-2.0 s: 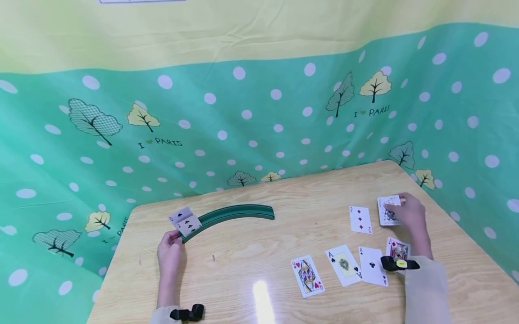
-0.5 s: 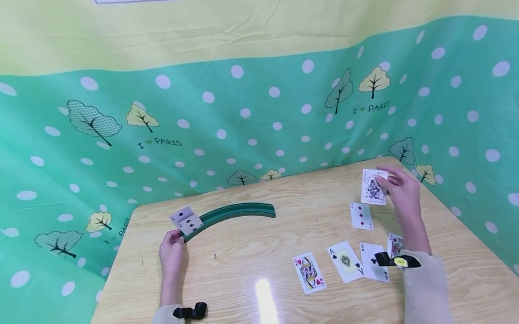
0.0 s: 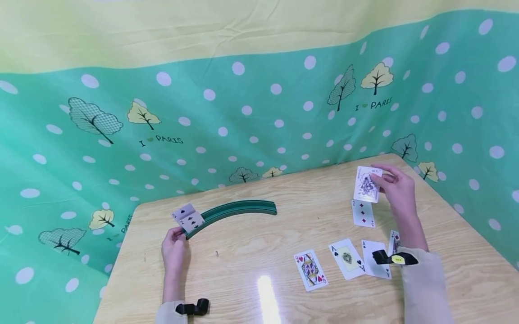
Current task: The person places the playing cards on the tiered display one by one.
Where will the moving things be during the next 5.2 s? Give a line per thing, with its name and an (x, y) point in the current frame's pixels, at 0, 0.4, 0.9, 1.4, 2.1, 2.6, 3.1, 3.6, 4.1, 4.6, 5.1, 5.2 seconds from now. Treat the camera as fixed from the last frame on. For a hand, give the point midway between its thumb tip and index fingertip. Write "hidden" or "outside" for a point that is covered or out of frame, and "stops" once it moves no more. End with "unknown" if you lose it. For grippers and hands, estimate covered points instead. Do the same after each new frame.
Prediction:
joker playing card: (367, 184) (363, 183) (362, 181) (358, 183) (338, 175) (314, 172) (294, 178) (282, 180) (276, 184) stops
right hand: (372, 170) (367, 169) (367, 167) (363, 167) (346, 160) (321, 159) (299, 164) (287, 166) (280, 170) (275, 172) stops

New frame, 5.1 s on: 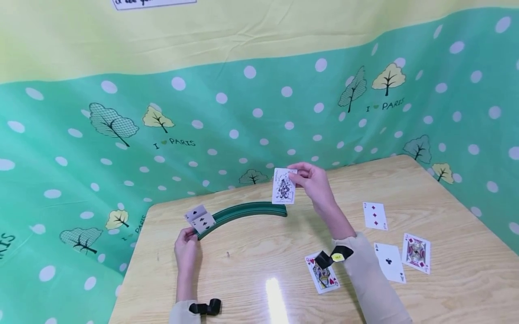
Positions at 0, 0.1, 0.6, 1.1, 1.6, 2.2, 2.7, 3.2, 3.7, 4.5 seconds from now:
joker playing card: (284, 186) (284, 186) (280, 184) (270, 182) (260, 184) (252, 192) (251, 193) (247, 190) (239, 193) (233, 196)
right hand: (287, 172) (286, 172) (284, 171) (272, 172) (262, 174) (255, 178) (252, 180) (249, 180) (241, 184) (233, 188)

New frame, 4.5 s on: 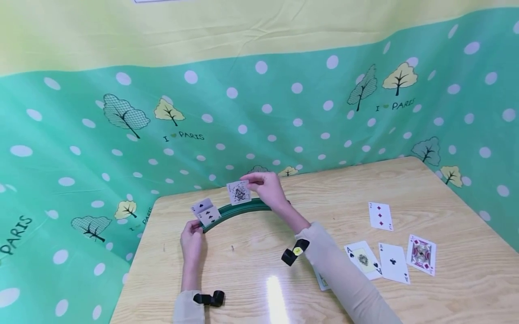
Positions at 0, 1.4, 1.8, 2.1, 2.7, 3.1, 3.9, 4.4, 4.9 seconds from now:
joker playing card: (239, 192) (229, 197) (230, 197) (227, 200) stops
right hand: (241, 183) (228, 190) (226, 191) (224, 192) (224, 194) (224, 190) (298, 195) (318, 194) (334, 189)

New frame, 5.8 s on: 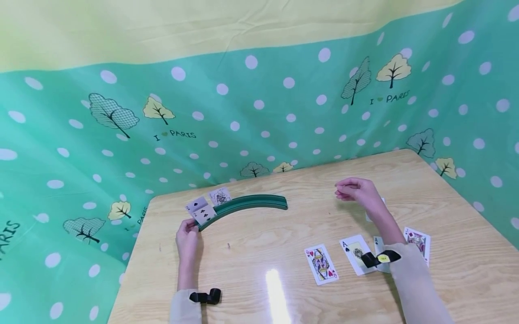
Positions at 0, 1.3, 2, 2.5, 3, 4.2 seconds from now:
ace of spades card: (358, 255) (358, 249) (343, 223) (330, 210) (313, 203) (289, 186)
right hand: (337, 186) (346, 238) (340, 216) (332, 203) (320, 198) (292, 171)

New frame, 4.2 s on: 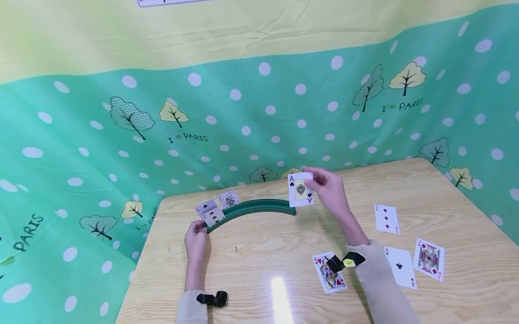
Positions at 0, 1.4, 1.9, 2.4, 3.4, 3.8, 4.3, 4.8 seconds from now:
ace of spades card: (301, 189) (282, 189) (269, 190) (261, 191) (248, 196) (245, 197) (239, 199) (237, 205)
right hand: (302, 176) (282, 175) (267, 176) (258, 178) (249, 181) (244, 185) (239, 192) (235, 199)

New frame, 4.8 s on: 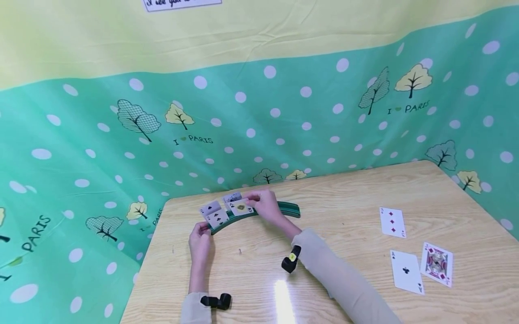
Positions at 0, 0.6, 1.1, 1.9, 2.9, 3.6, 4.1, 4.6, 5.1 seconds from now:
right hand: (240, 201) (241, 202) (239, 203) (282, 195) (371, 185) (393, 198) (395, 207) (392, 213) (393, 208)

